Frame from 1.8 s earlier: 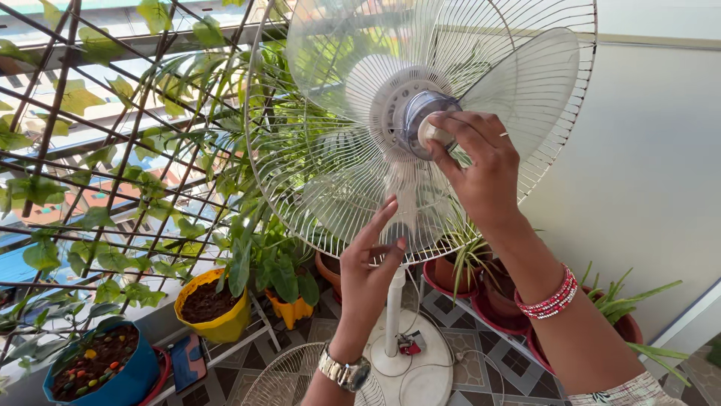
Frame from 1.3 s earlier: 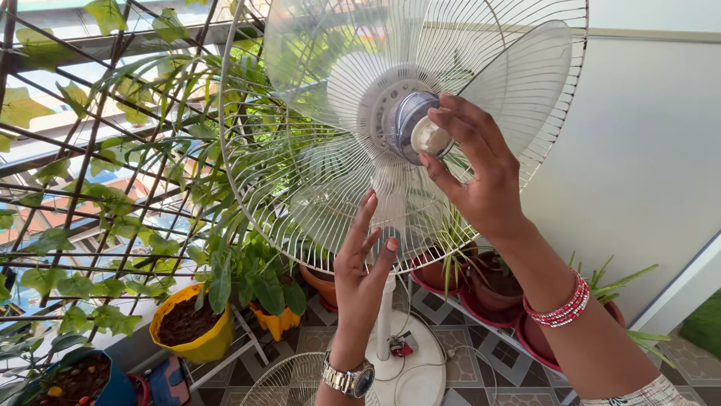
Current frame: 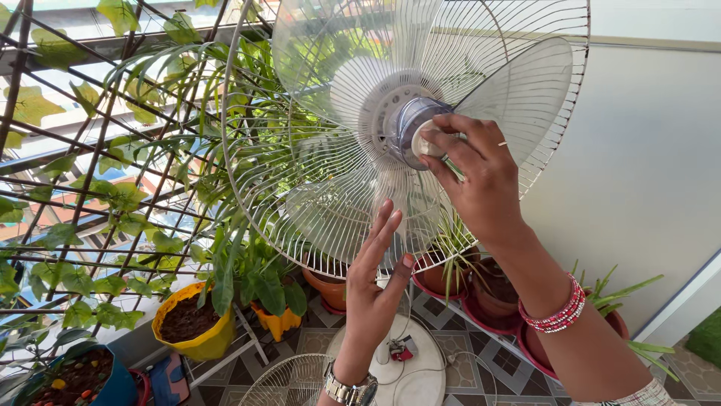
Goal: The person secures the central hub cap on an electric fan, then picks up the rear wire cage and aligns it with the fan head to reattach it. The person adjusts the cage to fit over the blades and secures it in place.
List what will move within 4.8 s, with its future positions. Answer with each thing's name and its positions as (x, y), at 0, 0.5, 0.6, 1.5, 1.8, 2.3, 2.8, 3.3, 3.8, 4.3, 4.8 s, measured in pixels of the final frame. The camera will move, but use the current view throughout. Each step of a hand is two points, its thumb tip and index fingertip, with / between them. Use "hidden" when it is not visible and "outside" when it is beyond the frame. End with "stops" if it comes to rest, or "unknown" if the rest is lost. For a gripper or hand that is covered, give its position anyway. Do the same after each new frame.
white round hub cap: (430, 140) (431, 140) (431, 139) (429, 139) (425, 139) (434, 137) (433, 135) (432, 129) stops
left hand: (411, 257)/(397, 210) (413, 260)/(402, 216) (415, 262)/(402, 216) (421, 270)/(409, 221) (440, 249)/(423, 191) (442, 174)/(428, 106) (430, 177)/(425, 112) (413, 166)/(418, 115) (413, 167)/(422, 116) (406, 169)/(414, 123) (413, 170)/(420, 116)
right hand: (424, 159)/(425, 133) (420, 158)/(432, 123) (424, 155)/(434, 129) (426, 156)/(436, 129) (425, 158)/(428, 131) (441, 169)/(459, 129) (446, 177)/(472, 122) (444, 206)/(459, 145) (443, 203)/(458, 147) (445, 198)/(461, 143) (441, 205)/(460, 144)

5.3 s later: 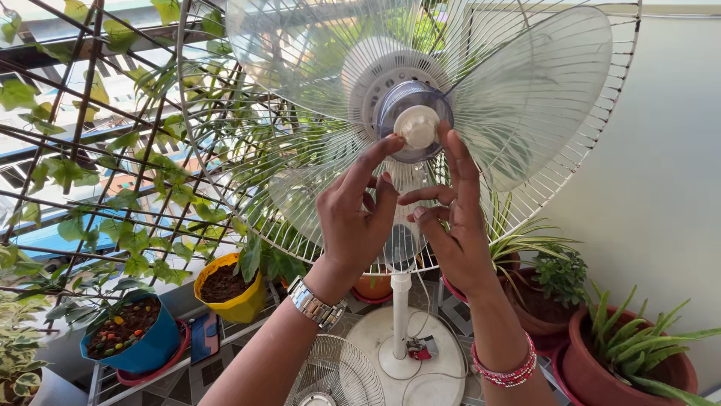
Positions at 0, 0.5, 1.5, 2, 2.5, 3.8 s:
left hand: (385, 176)/(395, 135) (393, 173)/(397, 114) (384, 180)/(389, 127) (379, 174)/(382, 120) (380, 172)/(385, 117) (389, 168)/(410, 105)

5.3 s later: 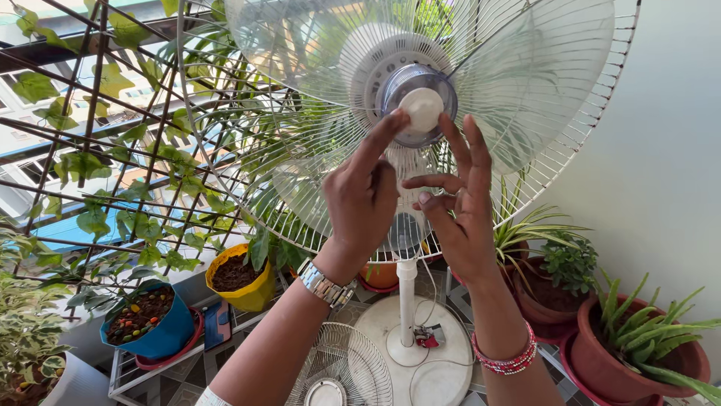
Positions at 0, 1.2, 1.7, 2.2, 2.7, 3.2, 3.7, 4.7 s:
left hand: (381, 160)/(395, 110) (377, 158)/(392, 122) (397, 158)/(407, 95) (397, 157)/(407, 99) (384, 160)/(392, 110) (389, 168)/(401, 121) (397, 148)/(411, 90) (397, 138)/(405, 87)

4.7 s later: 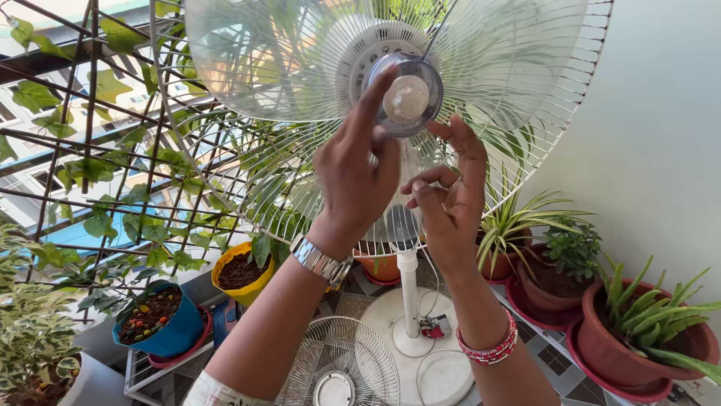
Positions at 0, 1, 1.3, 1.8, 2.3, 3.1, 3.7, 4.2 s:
translucent three-blade fan rotor: (402, 95) (402, 95) (402, 95) (402, 95) (381, 93) (393, 98) (386, 99) (391, 92)
left hand: (380, 128)/(383, 74) (375, 147)/(383, 95) (378, 147)/(385, 99) (380, 157)/(373, 107) (368, 159)/(356, 114) (365, 168)/(380, 114) (364, 174)/(374, 119) (366, 157)/(378, 109)
right hand: (419, 184)/(459, 119) (403, 201)/(446, 118) (401, 205)/(446, 116) (403, 212)/(438, 114) (382, 120)/(399, 84) (397, 129)/(398, 102) (395, 117)/(400, 87) (411, 116)/(392, 103)

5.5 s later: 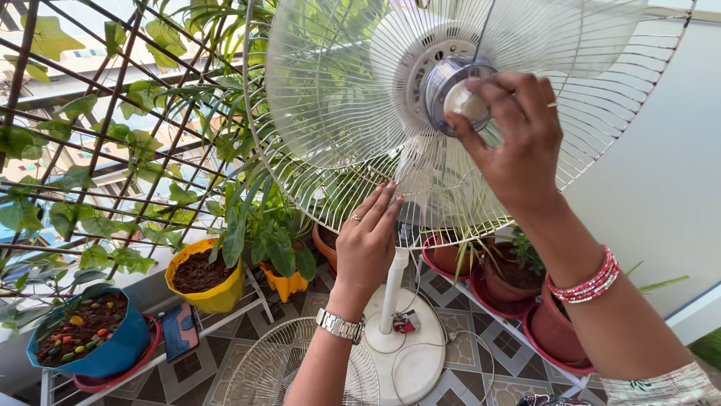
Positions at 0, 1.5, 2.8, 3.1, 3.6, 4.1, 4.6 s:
left hand: (387, 220)/(401, 196) (337, 183)/(349, 165) stops

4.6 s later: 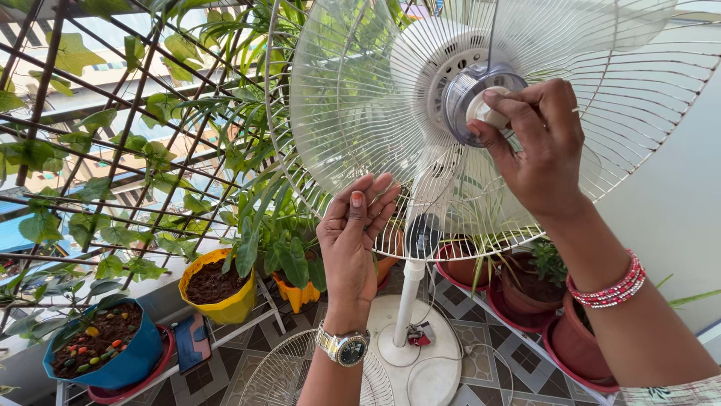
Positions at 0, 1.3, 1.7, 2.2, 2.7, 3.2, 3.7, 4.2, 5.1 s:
left hand: (357, 196)/(372, 180) (357, 196)/(372, 182) (358, 197)/(373, 183) (357, 197)/(370, 182) (355, 195)/(370, 181) (356, 194)/(371, 181) (357, 194)/(371, 181) (357, 193)/(372, 181) (367, 211)/(381, 192)
right hand: (471, 127)/(489, 98) (471, 132)/(491, 102) (470, 134)/(490, 104) (470, 137)/(486, 105) (468, 129)/(488, 105) (470, 135)/(484, 103) (475, 136)/(481, 106) (476, 139)/(484, 107) (466, 202)/(468, 165)

